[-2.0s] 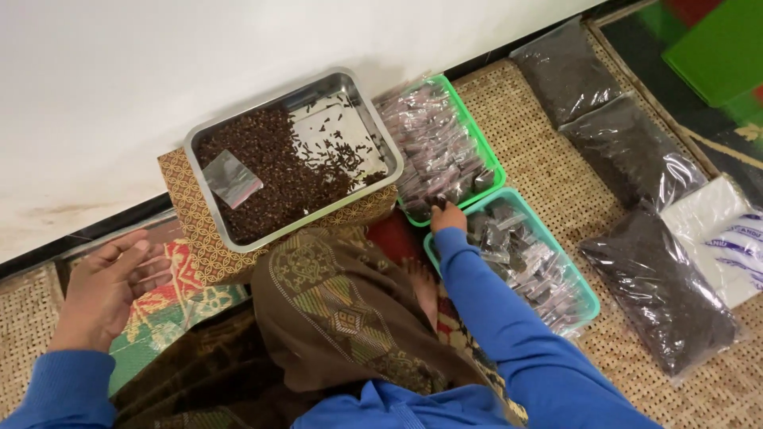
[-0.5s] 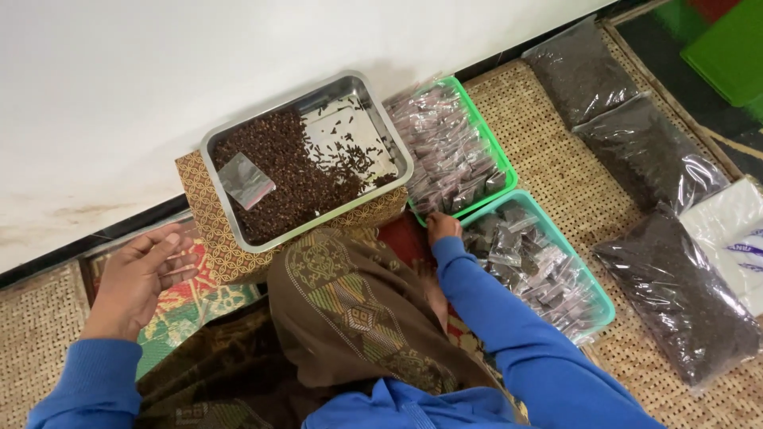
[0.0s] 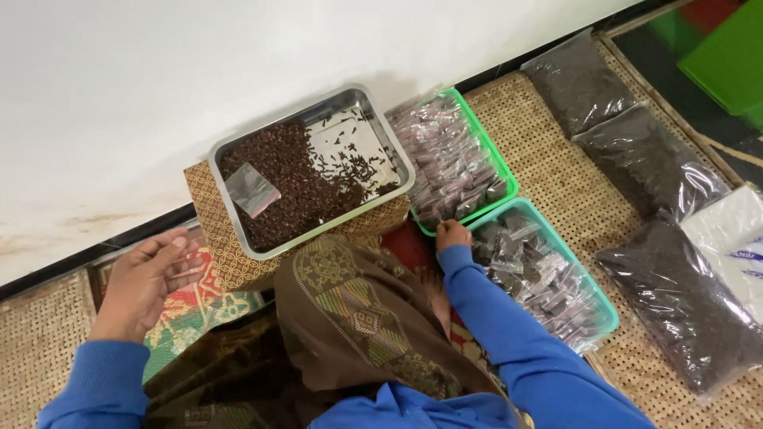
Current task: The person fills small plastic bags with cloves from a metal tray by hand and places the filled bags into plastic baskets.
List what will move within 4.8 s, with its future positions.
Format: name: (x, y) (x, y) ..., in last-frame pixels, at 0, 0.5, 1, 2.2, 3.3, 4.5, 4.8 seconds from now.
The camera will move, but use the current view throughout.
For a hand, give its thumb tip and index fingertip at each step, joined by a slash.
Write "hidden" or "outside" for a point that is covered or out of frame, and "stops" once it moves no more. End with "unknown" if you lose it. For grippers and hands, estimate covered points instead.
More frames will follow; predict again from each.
small clear zip bag with red seal: (252, 189) (252, 189) (252, 189) (289, 158) (275, 158) (287, 156) (293, 155)
left hand: (177, 243)/(185, 235) (180, 232)/(186, 220) (220, 208)/(216, 199) (277, 169)/(280, 167) (279, 163)/(286, 167) (283, 156)/(292, 167) (288, 154)/(295, 168)
right hand: (441, 227)/(443, 225) (458, 228)/(459, 217) (469, 200)/(467, 197) (299, 163)/(293, 156) (281, 166)/(283, 162) (299, 152)/(298, 163) (308, 152)/(306, 161)

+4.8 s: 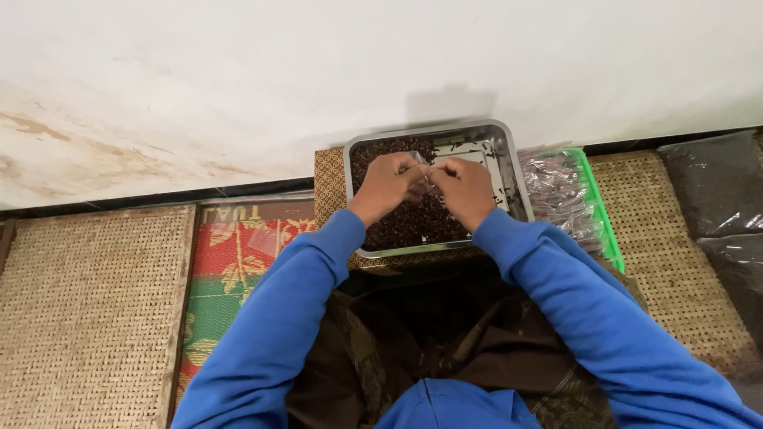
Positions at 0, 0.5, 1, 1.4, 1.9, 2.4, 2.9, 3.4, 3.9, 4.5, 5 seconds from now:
small clear zip bag with red seal: (422, 168) (422, 165) (424, 175) (415, 171) (409, 167) (412, 174) (421, 191) (420, 190) (426, 182) (413, 175) (415, 182)
left hand: (423, 168)/(423, 182) (417, 167)/(417, 174) (416, 170)/(424, 162) (402, 158)/(411, 153) (395, 159)/(401, 152) (401, 165)/(405, 156) (418, 174)/(425, 184) (419, 174)/(423, 170) (409, 175)/(411, 179) (399, 162)/(403, 156) (404, 169)/(410, 185)
right hand: (438, 170)/(430, 177) (443, 161)/(439, 172) (433, 169)/(432, 167) (427, 162)/(427, 166) (424, 234)/(440, 194) (444, 214)/(445, 212) (436, 162)/(433, 157) (445, 163)/(433, 155) (443, 163)/(445, 166) (407, 235)/(421, 200) (446, 196)/(444, 191)

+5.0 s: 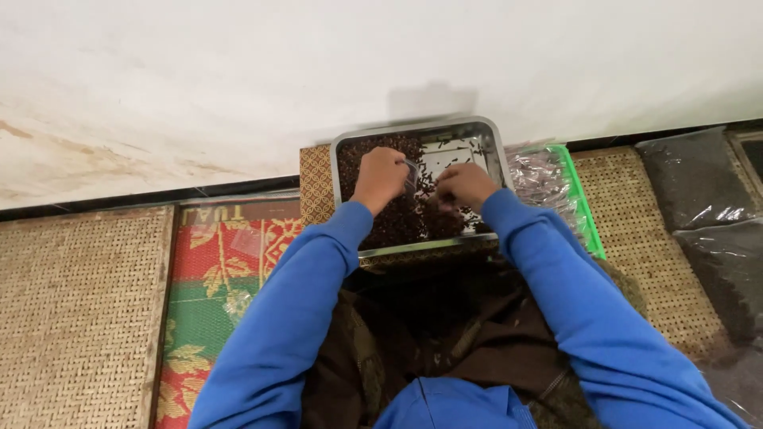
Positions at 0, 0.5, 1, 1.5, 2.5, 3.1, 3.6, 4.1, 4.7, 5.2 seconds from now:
small clear zip bag with red seal: (409, 176) (417, 185) (416, 182) (411, 176) (418, 183) (421, 171) (425, 157) (423, 156) (423, 164) (421, 148)
left hand: (398, 163)/(404, 179) (406, 166)/(409, 185) (404, 169)/(409, 179) (403, 165)/(403, 162) (407, 173)/(410, 190) (409, 150)/(406, 150) (417, 152)/(411, 151) (413, 142)/(417, 147) (418, 145)/(421, 152) (420, 159)/(416, 157)
right hand: (438, 190)/(436, 185) (428, 160)/(420, 158) (437, 164)/(422, 140) (418, 231)/(422, 209) (434, 168)/(415, 152) (441, 155)/(438, 166) (443, 142)/(442, 144) (438, 142)/(436, 146) (436, 147)/(435, 153) (440, 127)/(431, 134)

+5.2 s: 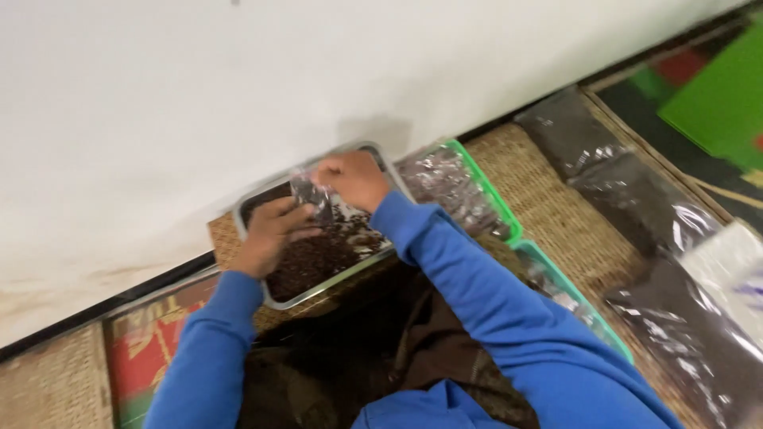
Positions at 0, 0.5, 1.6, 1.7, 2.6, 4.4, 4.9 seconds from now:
small clear zip bag with red seal: (312, 194) (515, 197) (479, 260) (472, 254) (463, 253) hidden hidden
small empty clear zip bag: (186, 414) (186, 414) (186, 414) (186, 414) (186, 414) (186, 414) (150, 382)
left hand: (311, 206)/(310, 204) (256, 208)/(260, 205) (266, 211)/(270, 205) (267, 213)/(270, 205) (257, 209)/(256, 204) (240, 364)/(192, 374) (212, 371)/(210, 373)
right hand: (321, 171)/(317, 179) (523, 190)/(533, 207) (486, 255)/(485, 258) (478, 249)/(477, 250) (460, 259)/(471, 253) (438, 210)/(432, 196) unknown

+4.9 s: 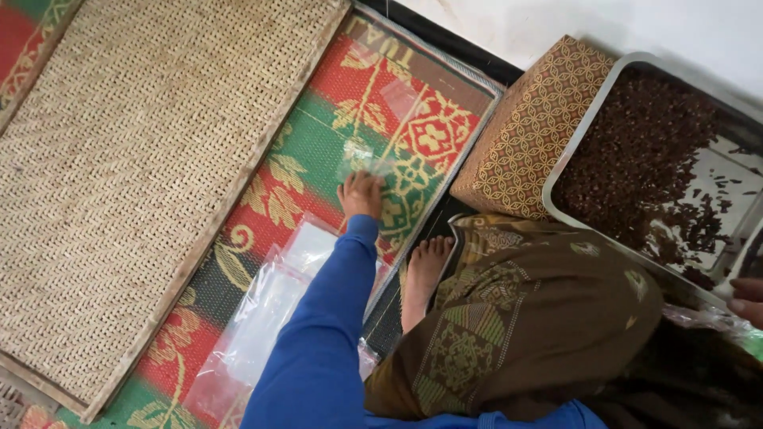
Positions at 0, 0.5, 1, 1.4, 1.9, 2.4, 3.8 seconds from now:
small empty clear zip bag: (377, 174) (381, 207) (499, 183) outside outside outside outside
left hand: (382, 181)/(378, 179) (380, 207)/(384, 202) (486, 188)/(492, 184) outside outside outside outside

